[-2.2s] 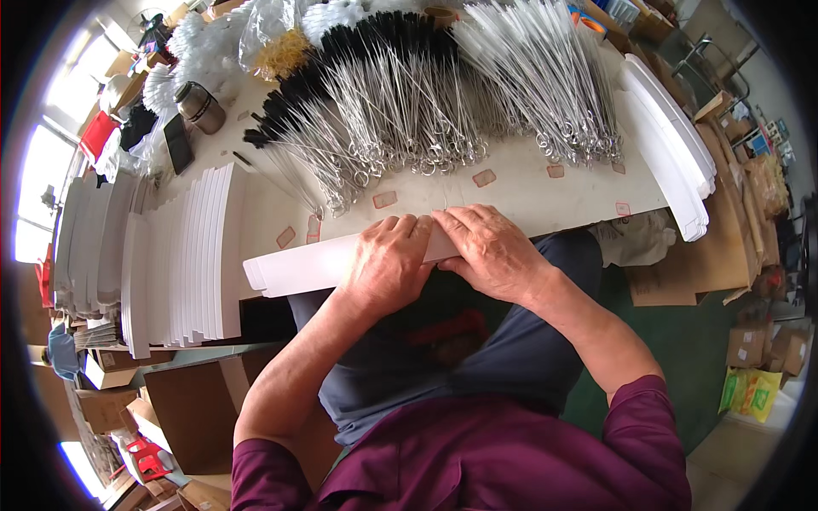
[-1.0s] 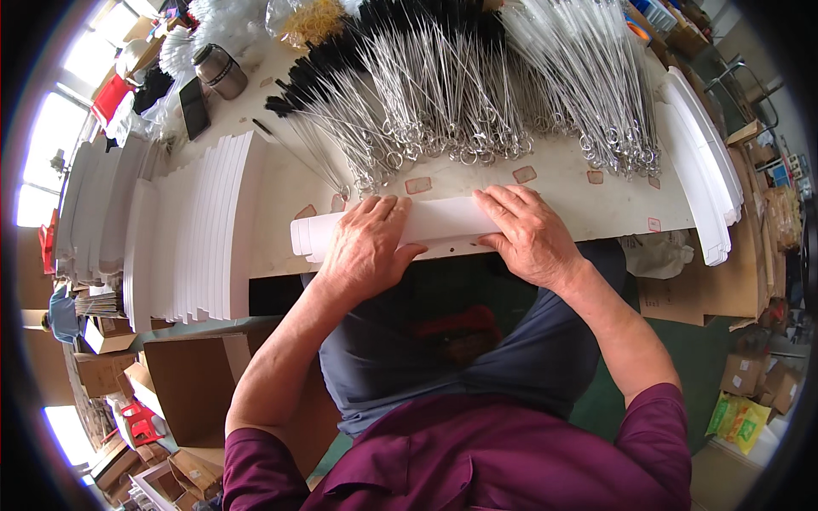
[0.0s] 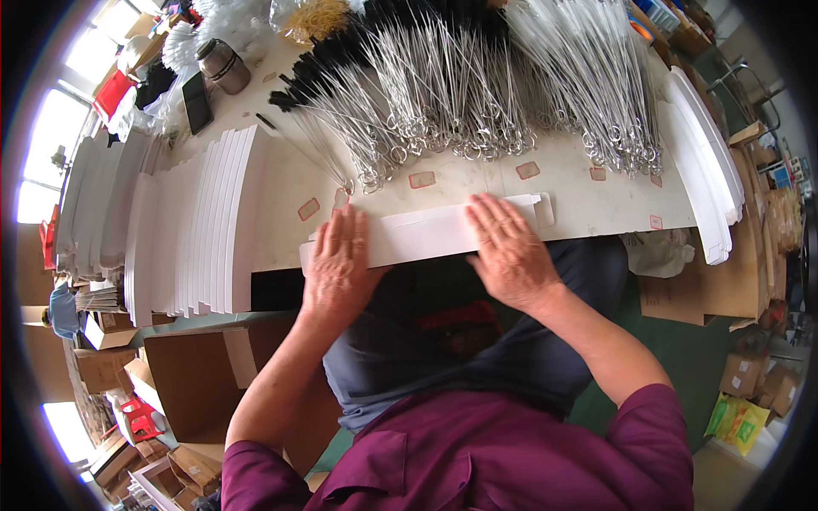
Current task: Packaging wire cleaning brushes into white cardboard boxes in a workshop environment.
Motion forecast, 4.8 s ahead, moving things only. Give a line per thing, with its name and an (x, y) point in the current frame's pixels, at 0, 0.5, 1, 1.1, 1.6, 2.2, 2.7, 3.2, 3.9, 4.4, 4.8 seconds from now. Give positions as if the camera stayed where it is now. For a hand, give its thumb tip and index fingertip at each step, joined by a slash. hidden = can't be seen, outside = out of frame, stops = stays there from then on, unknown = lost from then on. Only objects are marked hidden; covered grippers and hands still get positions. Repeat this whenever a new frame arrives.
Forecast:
long white cardboard box: (426, 234) (431, 252) (400, 303) (401, 301) (413, 313) (398, 341) (395, 353) (391, 358) (390, 352) (377, 343) (378, 340)
left hand: (382, 265)/(359, 212) (364, 276)/(352, 235) (430, 308)/(415, 259) (423, 306)/(406, 263) (433, 323)/(415, 277) (450, 317)/(439, 273) (443, 315)/(432, 287) (449, 315)/(422, 267) (437, 324)/(415, 300) (430, 325)/(417, 297) (431, 327)/(420, 293)
right hand: (475, 250)/(472, 207) (510, 245)/(509, 205) (473, 276)/(477, 236) (485, 275)/(497, 238) (464, 280)/(456, 266) (443, 301)/(445, 305) (447, 300)/(447, 276) (444, 292)/(440, 298) (441, 289)/(448, 294) stops

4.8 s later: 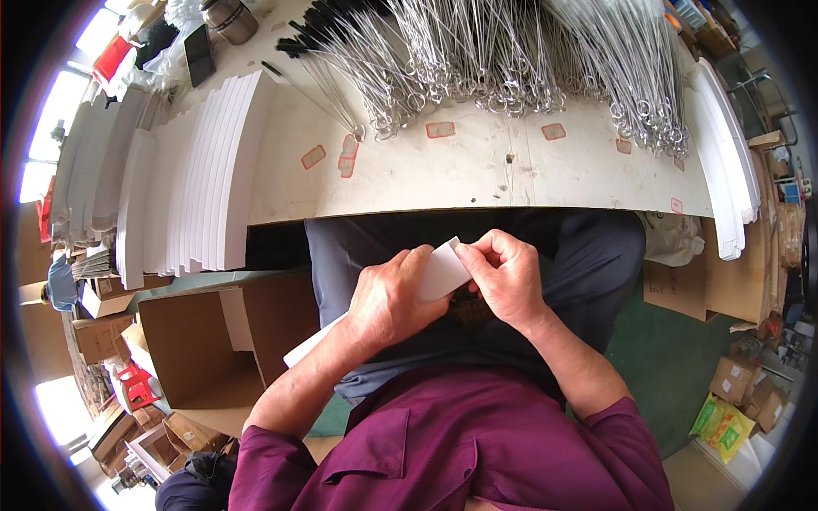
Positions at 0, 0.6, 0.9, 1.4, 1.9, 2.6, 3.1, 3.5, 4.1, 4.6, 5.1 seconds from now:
long white cardboard box: (383, 301) (395, 300) (392, 304) (375, 287) (287, 219) (280, 189) stops
bunch of black-bristled wire brushes: (311, 97) (311, 97) (311, 97) (311, 97) (311, 97) (327, 92) (315, 80) (315, 64) (238, 84) (346, 52) (536, 139)
left hand: (440, 291)/(430, 253) (441, 289)/(429, 251) (440, 293)/(427, 252) (424, 301)/(401, 241) (310, 180)/(278, 197) (345, 116)/(333, 131) (332, 90)/(342, 96) (333, 75)/(344, 82) (235, 106)/(258, 98) (312, 151)/(353, 147) (454, 226)/(477, 225)
right hand: (458, 247)/(465, 259) (441, 272)/(450, 228) (437, 277)/(445, 233) (464, 237)/(461, 203) (501, 184)/(502, 175) (505, 185)/(506, 179) (498, 176)/(497, 171) (378, 119)/(367, 100) (366, 101)/(363, 63) (379, 67)/(356, 75) (548, 109)/(524, 112)

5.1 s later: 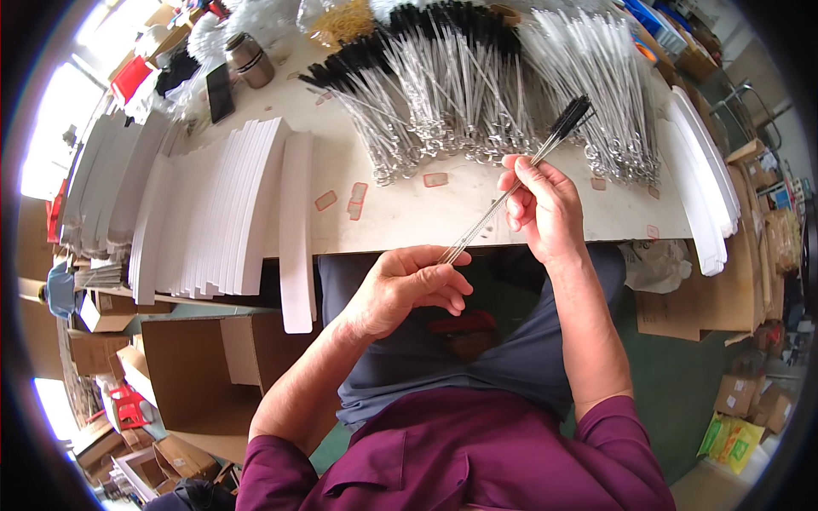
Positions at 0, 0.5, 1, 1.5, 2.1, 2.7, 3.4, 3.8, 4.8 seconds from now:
bunch of black-bristled wire brushes: (514, 185) (577, 203) (631, 206) (642, 209) (643, 203) (637, 197) (605, 157) (578, 168) (505, 230)
bunch of white-bristled wire brushes: hidden hidden hidden hidden hidden (608, 91) (602, 39) (562, 169) (492, 230)
left hand: (447, 261)/(466, 261) (481, 281)/(498, 277) (532, 283)/(537, 293) (593, 190)/(582, 194) (598, 179)/(591, 188) (613, 123)/(606, 123) outside (534, 24)/(543, 49) (438, 134)/(437, 132)
right hand: (525, 159)/(505, 162) (586, 184)/(557, 179) (644, 187)/(622, 183) (643, 195)/(631, 188) (638, 194)/(622, 188) (633, 184)/(615, 181) (606, 130)/(587, 130) (563, 152)/(536, 174) (499, 235)/(478, 254)

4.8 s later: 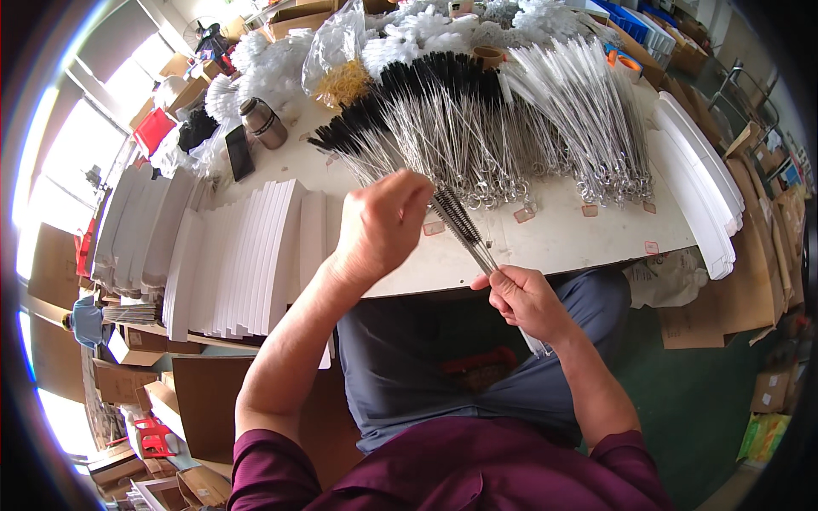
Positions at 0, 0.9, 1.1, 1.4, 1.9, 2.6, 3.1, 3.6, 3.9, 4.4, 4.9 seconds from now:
long white cardboard box: (311, 262) (317, 277) (323, 266) (312, 249) (275, 234) (282, 244) (319, 255) (343, 275) (353, 321) (369, 356) (386, 352)
bunch of black-bristled wire brushes: (492, 268) (475, 284) (474, 288) (458, 303) (435, 329) (450, 314) (430, 298) (459, 290) (473, 313) (458, 306) (455, 309)
bunch of white-bristled wire brushes: (486, 268) (470, 285) (469, 289) (454, 304) (433, 334) (445, 318) (431, 303) (462, 294) (475, 316) (464, 307) (461, 310)
left hand: (423, 189)/(422, 187) (332, 290)/(307, 302) (321, 282)/(326, 293) (306, 250)/(337, 242) (294, 232)/(302, 209) (306, 238)/(322, 229) (347, 252)/(365, 244) (412, 318)/(417, 315) (416, 348)/(411, 296) (424, 351)/(406, 331) (432, 344)/(414, 322)
right hand: (491, 272)/(475, 292) (475, 286)/(471, 312) (474, 291)/(470, 316) (461, 310)/(461, 333) (439, 337)/(451, 351) (444, 319)/(470, 328) (420, 306)/(437, 298) (435, 321)/(439, 282) (449, 339)/(453, 309) (474, 287)/(496, 249) (473, 274)/(467, 284)

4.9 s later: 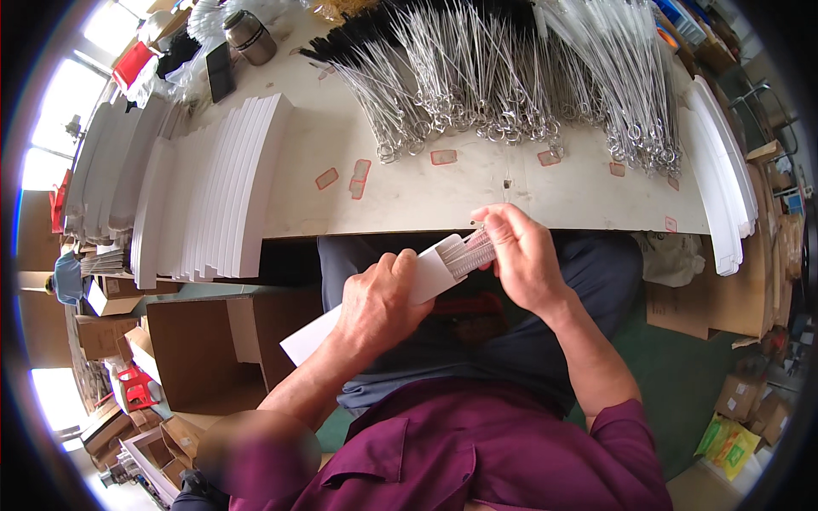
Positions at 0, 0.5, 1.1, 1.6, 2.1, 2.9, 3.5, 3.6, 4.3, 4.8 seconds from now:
long white cardboard box: (377, 300) (377, 304) (385, 306) (385, 310) (390, 313) (394, 320) stops
left hand: (428, 292)/(411, 265) (424, 298)/(407, 267) (430, 305)/(414, 271) (444, 304)/(421, 254) (440, 305)/(431, 245) (442, 312)/(440, 260) (444, 307)/(427, 258) (444, 306)/(426, 260) stops
right hand: (490, 217)/(478, 227) (480, 235)/(472, 242) (462, 249)/(460, 252) (461, 259)/(454, 255) (467, 273)/(455, 270) (453, 273)/(448, 284) (449, 281)/(444, 270) (448, 278)/(441, 271) (452, 269)/(456, 281) (436, 291)/(439, 263)

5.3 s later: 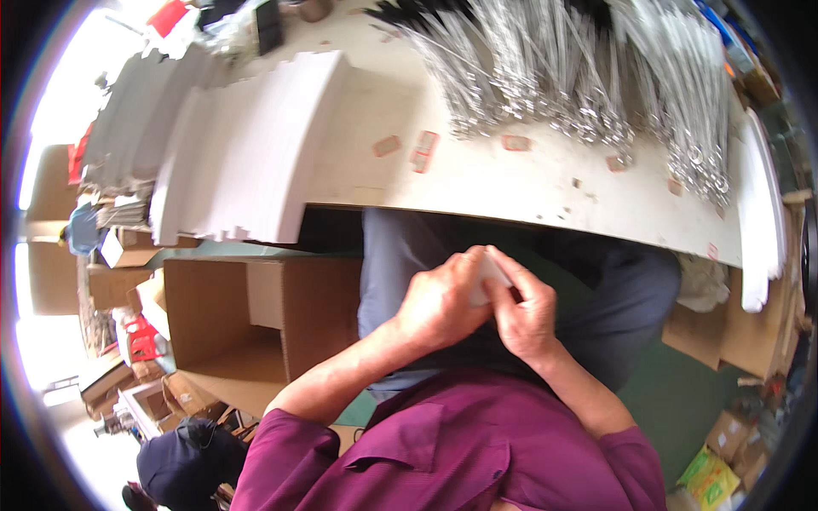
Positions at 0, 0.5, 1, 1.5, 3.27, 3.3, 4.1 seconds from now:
long white cardboard box: (435, 310) (366, 256) (187, 171) hidden hidden hidden hidden
flat white cardboard box blank: hidden hidden hidden hidden (745, 221) (746, 220) (522, 194)
left hand: (490, 298)/(481, 249) (363, 267)/(354, 253) (200, 170)/(190, 173) (227, 144)/(215, 128) (395, 161)/(395, 152) (395, 161)/(395, 152) (530, 256)/(551, 191)
right hand: (488, 279)/(492, 249) (533, 208)/(531, 192) (539, 194)/(540, 195) (530, 202)/(530, 202) (739, 283)/(759, 275) (739, 283)/(760, 276) (595, 256)/(611, 200)

